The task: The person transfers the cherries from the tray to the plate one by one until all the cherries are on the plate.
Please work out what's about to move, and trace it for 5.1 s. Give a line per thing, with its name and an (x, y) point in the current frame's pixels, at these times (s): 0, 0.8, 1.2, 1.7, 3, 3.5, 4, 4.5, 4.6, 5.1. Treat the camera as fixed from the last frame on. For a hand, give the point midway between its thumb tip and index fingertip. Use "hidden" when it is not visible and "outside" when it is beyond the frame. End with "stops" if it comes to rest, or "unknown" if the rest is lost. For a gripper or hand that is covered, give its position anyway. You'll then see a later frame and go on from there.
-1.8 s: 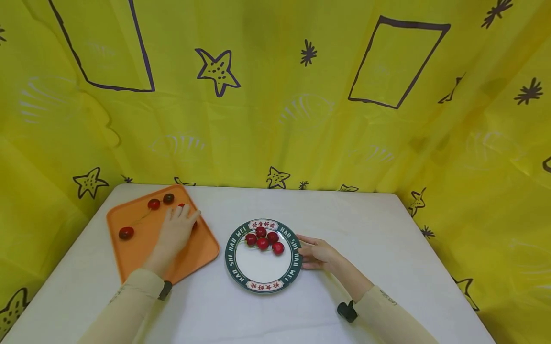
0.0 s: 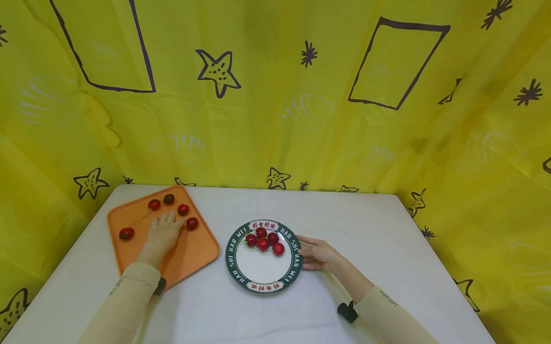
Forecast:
red cherry: (192, 224) (214, 209) (236, 222) (247, 244) (249, 254) stops
left hand: (185, 226) (205, 216) (224, 229) (238, 246) (233, 248) (192, 232) (152, 224) (135, 227) (134, 228) (130, 231)

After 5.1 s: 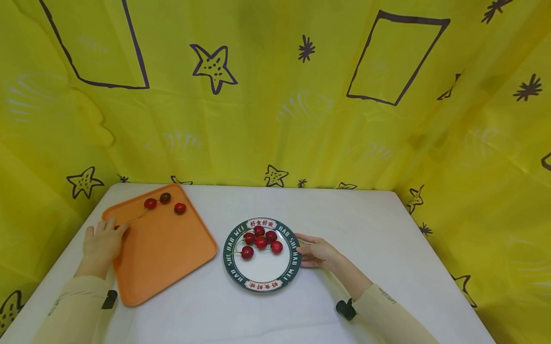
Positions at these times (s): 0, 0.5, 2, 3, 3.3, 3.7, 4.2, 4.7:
red cherry: hidden (131, 234) (138, 226) (207, 219) (227, 228) (249, 240) (261, 252) (259, 259)
left hand: (126, 231) (131, 229) (129, 230) (198, 227) (218, 236) (243, 246) (257, 255) (255, 261)

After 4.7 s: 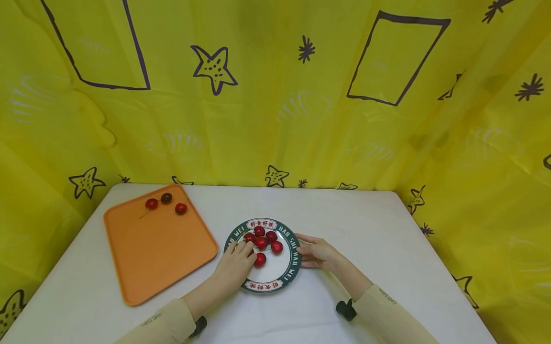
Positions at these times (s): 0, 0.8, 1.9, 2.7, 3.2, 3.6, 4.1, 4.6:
left hand: (255, 262) (243, 246) (159, 209) (151, 211) (149, 215) (149, 214) (153, 213) (154, 206)

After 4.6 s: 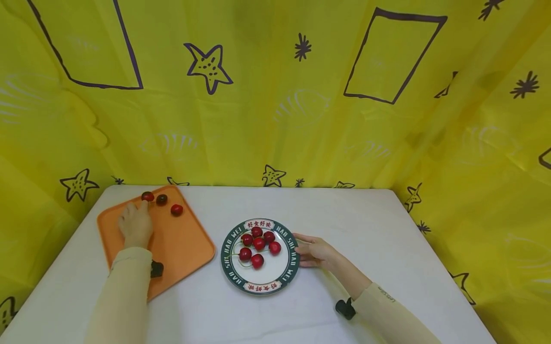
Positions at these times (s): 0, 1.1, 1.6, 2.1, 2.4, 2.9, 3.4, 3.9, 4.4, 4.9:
red cherry: (147, 197) (231, 193) (265, 239) (277, 257) (274, 260) stops
left hand: (149, 208) (222, 208) (258, 248) (268, 269) (265, 272) (262, 269) (230, 228) (191, 208) (177, 205) (171, 211)

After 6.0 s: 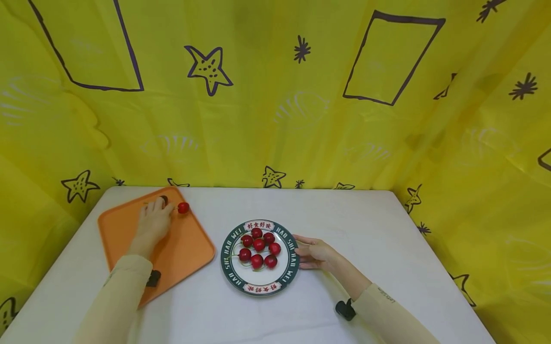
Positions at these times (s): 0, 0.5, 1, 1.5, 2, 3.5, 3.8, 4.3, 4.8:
red cherry: (183, 207) (210, 203) (239, 222) (247, 250) (244, 270) stops
left hand: (177, 210) (200, 209) (227, 228) (236, 254) (237, 269) (194, 224) (176, 213) (160, 206) (160, 203)

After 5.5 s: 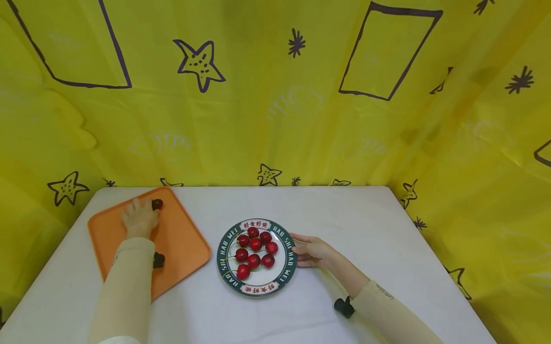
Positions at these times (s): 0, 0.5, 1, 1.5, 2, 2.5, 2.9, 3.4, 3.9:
dark red cherry: (157, 204) (156, 205) (155, 205) (158, 201) (181, 183) (218, 190) (242, 215) (261, 252) (265, 270)
left hand: (157, 205) (150, 212) (146, 215) (151, 210) (169, 193) (202, 203) (223, 226) (243, 259) (250, 275)

